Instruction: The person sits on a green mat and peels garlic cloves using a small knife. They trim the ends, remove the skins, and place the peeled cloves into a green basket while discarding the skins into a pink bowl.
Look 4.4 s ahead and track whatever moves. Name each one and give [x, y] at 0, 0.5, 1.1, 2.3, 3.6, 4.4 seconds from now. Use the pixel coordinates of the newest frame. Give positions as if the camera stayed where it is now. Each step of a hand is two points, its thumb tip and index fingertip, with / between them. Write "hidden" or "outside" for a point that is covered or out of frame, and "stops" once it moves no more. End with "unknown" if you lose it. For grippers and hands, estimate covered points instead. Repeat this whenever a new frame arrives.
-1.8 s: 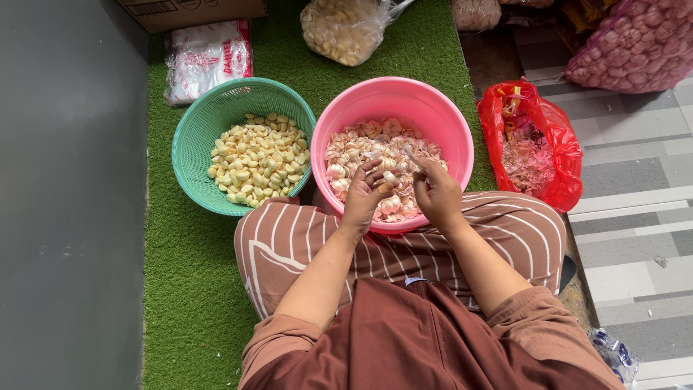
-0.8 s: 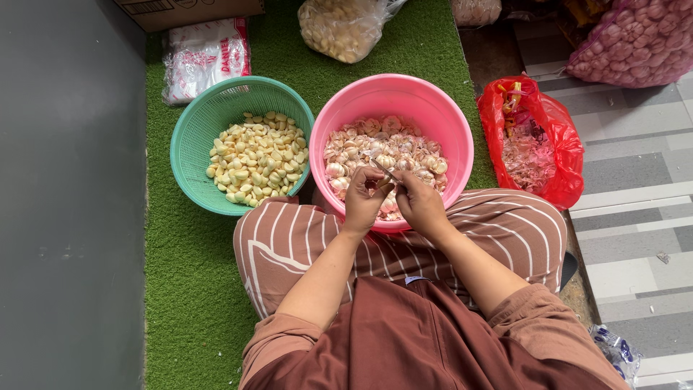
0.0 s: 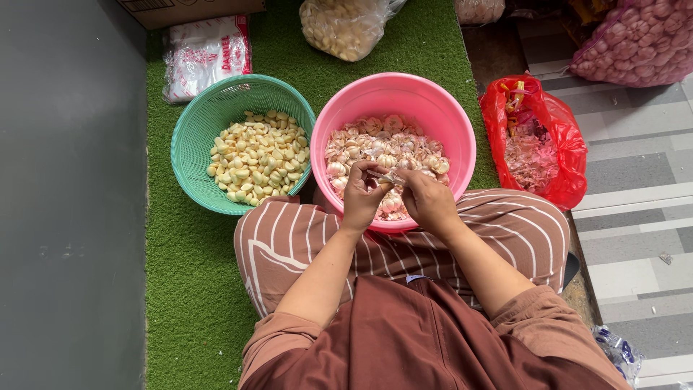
small kitchen knife: [394, 179] [397, 176] [404, 170] [414, 155] [431, 154] [418, 164]
garlic clove: [388, 179] [387, 178] [384, 170] [365, 159] hidden hidden
garlic clove: hidden hidden hidden hidden [397, 185] [400, 167]
left hand: [392, 184]/[378, 166] [393, 184]/[378, 165] [384, 178]/[378, 166] [361, 162]/[357, 152] [400, 192]/[389, 178] [394, 179]/[394, 164]
right hand: [406, 190]/[399, 170] [403, 185]/[400, 172] [408, 186]/[405, 163] [418, 170]/[417, 164] [427, 165]/[431, 149] [405, 174]/[402, 161]

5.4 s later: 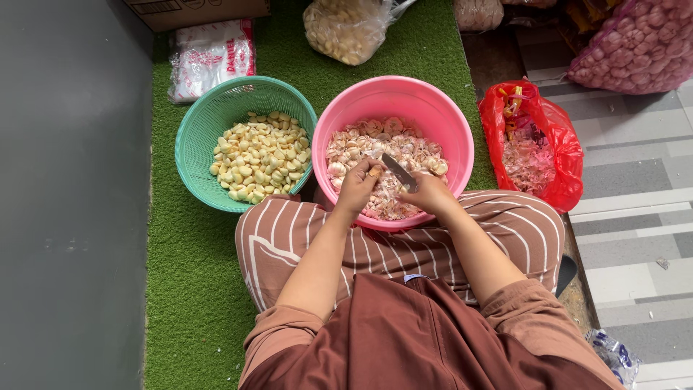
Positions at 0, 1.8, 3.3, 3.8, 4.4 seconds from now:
small kitchen knife: [406, 180] [420, 190] hidden [405, 183] [399, 161]
left hand: [381, 168]/[385, 168] [375, 166]/[371, 143] [377, 168]/[376, 154] stops

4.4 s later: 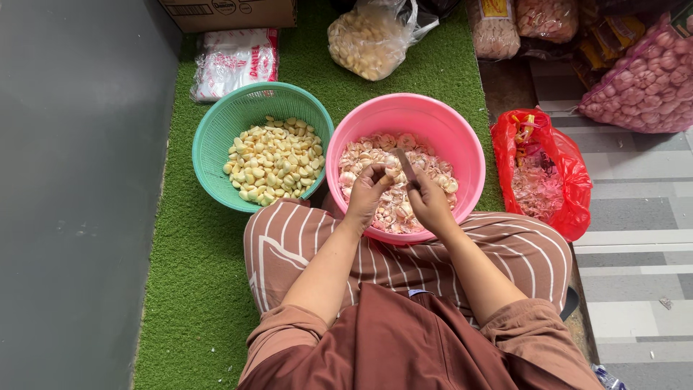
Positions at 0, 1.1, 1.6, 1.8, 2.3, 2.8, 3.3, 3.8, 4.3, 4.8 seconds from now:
small kitchen knife: [410, 177] [414, 177] [412, 178] [422, 173] [413, 179] [422, 171] [440, 160] [412, 183] stops
garlic clove: [389, 174] [398, 176] [401, 175] [410, 179] [404, 179] [402, 177] [395, 177] [397, 176] [398, 177] [401, 182]
left hand: [390, 176]/[388, 169] [398, 180]/[399, 167] [399, 189]/[402, 179] [402, 190]/[404, 181] [406, 184]/[406, 175] [403, 182]/[403, 174] [397, 179]/[392, 174] [393, 177]/[393, 172] [395, 180]/[396, 174] [396, 184]/[398, 176]
right hand: [410, 188]/[405, 177] [411, 189]/[413, 181] [411, 191]/[414, 181] [419, 187]/[419, 180] [413, 188]/[417, 179] [421, 182]/[423, 177] [435, 173]/[435, 166] [412, 192]/[406, 169] [410, 197]/[408, 171] [409, 192]/[408, 185]

